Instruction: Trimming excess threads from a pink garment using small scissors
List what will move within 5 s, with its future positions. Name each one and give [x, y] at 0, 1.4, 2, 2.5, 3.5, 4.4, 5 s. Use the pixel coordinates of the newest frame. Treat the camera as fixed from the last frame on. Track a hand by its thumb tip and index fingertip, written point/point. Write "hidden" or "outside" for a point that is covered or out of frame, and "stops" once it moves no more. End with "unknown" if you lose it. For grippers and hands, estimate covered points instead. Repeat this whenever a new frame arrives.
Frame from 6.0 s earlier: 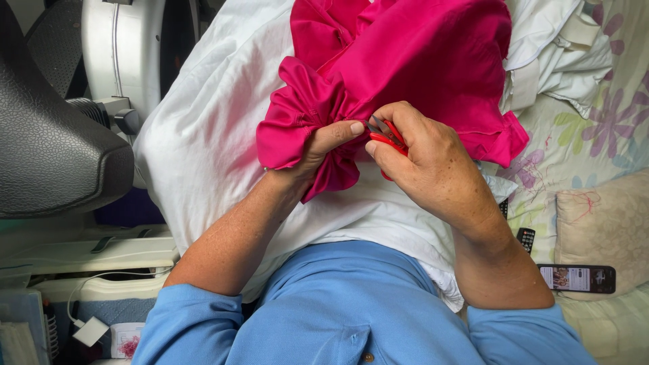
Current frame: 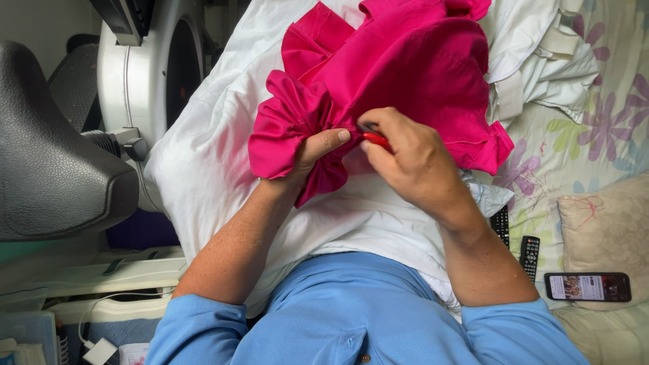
pink garment: [380, 89] [375, 87] [377, 87] [377, 87] [376, 88] [376, 88] [366, 84]
small red scissors: [375, 139] [377, 141] [378, 142] [375, 143] [377, 142] [380, 144] [374, 122]
left hand: [362, 136]/[351, 115] [355, 133]/[344, 111] [353, 132]/[342, 109] [351, 130]/[340, 106] [348, 128]/[337, 103] [345, 125]/[333, 99] [339, 123]/[327, 93]
right hand: [367, 143]/[361, 120] [365, 148]/[359, 130] [362, 146]/[360, 130] [360, 146]/[360, 131] [362, 146]/[361, 132] [362, 145]/[365, 129] [355, 114]/[355, 115]

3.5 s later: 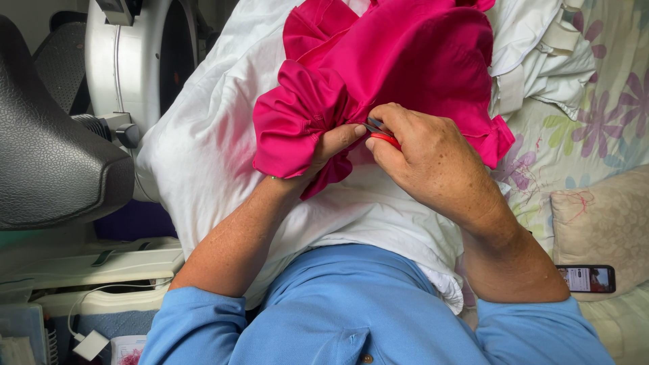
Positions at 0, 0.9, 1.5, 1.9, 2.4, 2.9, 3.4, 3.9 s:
pink garment: [383, 79] [384, 79] [374, 75] [373, 75] [380, 86] [391, 91] stops
small red scissors: [383, 136] [387, 138] [382, 115] [392, 148] [514, 160] [548, 199] [449, 260] hidden
left hand: [353, 121]/[342, 94] [350, 118]/[338, 89] [345, 115]/[332, 84] [344, 109]/[331, 77] [350, 114]/[341, 85] [343, 109]/[336, 86] [334, 101]/[328, 80] [330, 100]/[321, 74]
right hand: [370, 140]/[368, 125] [369, 138]/[374, 122] [363, 106]/[363, 107] [368, 110]/[367, 117] [519, 118]/[518, 122] [566, 168]/[568, 184] [491, 236]/[489, 234] [478, 235]/[507, 224]

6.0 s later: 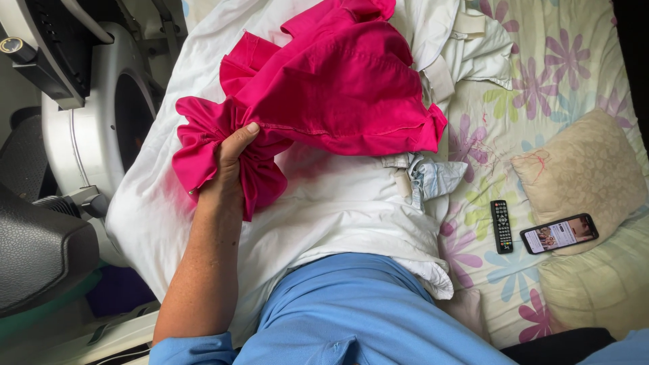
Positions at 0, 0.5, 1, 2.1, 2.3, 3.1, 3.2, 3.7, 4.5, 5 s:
pink garment: [309, 96] [311, 98] [310, 106] [327, 116] [311, 112] [291, 109] [290, 104] [291, 134] [275, 134] [284, 111]
small red scissors: hidden hidden hidden hidden [448, 256] [301, 158] [309, 149] [273, 111] [263, 104] [189, 140]
long black remote control: hidden hidden [605, 108] [483, 218] stops
left hand: [259, 125]/[251, 106] [261, 128]/[253, 108] [253, 139]/[240, 118] [253, 136]/[262, 123] [280, 147]/[250, 116] [240, 142]/[242, 127] [241, 142]/[243, 128] [243, 159]/[247, 133] [250, 161]/[263, 127] [250, 155]/[261, 122]

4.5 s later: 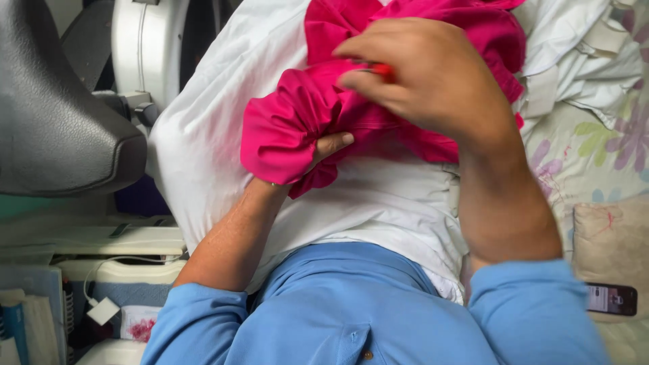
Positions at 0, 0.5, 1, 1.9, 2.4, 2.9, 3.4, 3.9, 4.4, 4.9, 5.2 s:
pink garment: [375, 106] [391, 83] [392, 82] [396, 80] [406, 89] stops
small red scissors: [378, 70] [275, 79] [410, 135] [422, 104] [394, 138] stops
left hand: [342, 129]/[359, 92] [337, 120]/[353, 84] [302, 130]/[314, 105] [300, 131]/[308, 106] [308, 132]/[316, 108] [310, 133]/[316, 110] stops
right hand: [340, 77]/[340, 52] [269, 96]/[280, 96] [388, 140]/[403, 134] [407, 107]/[418, 103] [381, 146]/[387, 144] [374, 146]/[379, 136] [372, 147]/[378, 132] [373, 143]/[378, 134] [372, 144]/[378, 140] stops

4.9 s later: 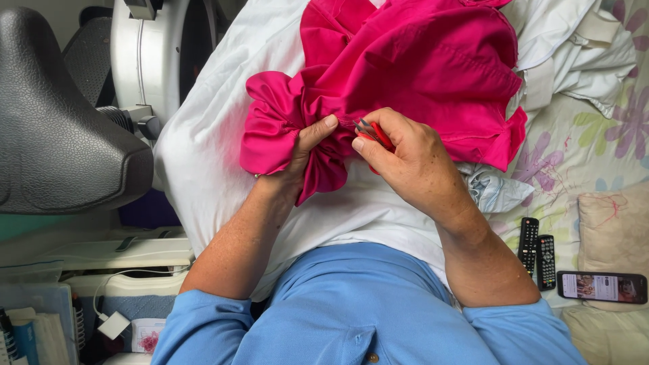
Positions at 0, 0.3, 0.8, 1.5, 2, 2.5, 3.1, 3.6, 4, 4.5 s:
small red scissors: [374, 135] [374, 134] [373, 135] [381, 130] [375, 136] [374, 136] [373, 144] [375, 144] [376, 149] [378, 140]
right hand: [358, 140]/[360, 136] [359, 139]/[361, 138] [360, 140]/[361, 136] [365, 132]/[366, 126] [357, 144]/[357, 135] [357, 145]/[356, 138] [352, 142]/[355, 122] [355, 138]/[357, 113] [360, 144]/[359, 116] [364, 144]/[367, 117]

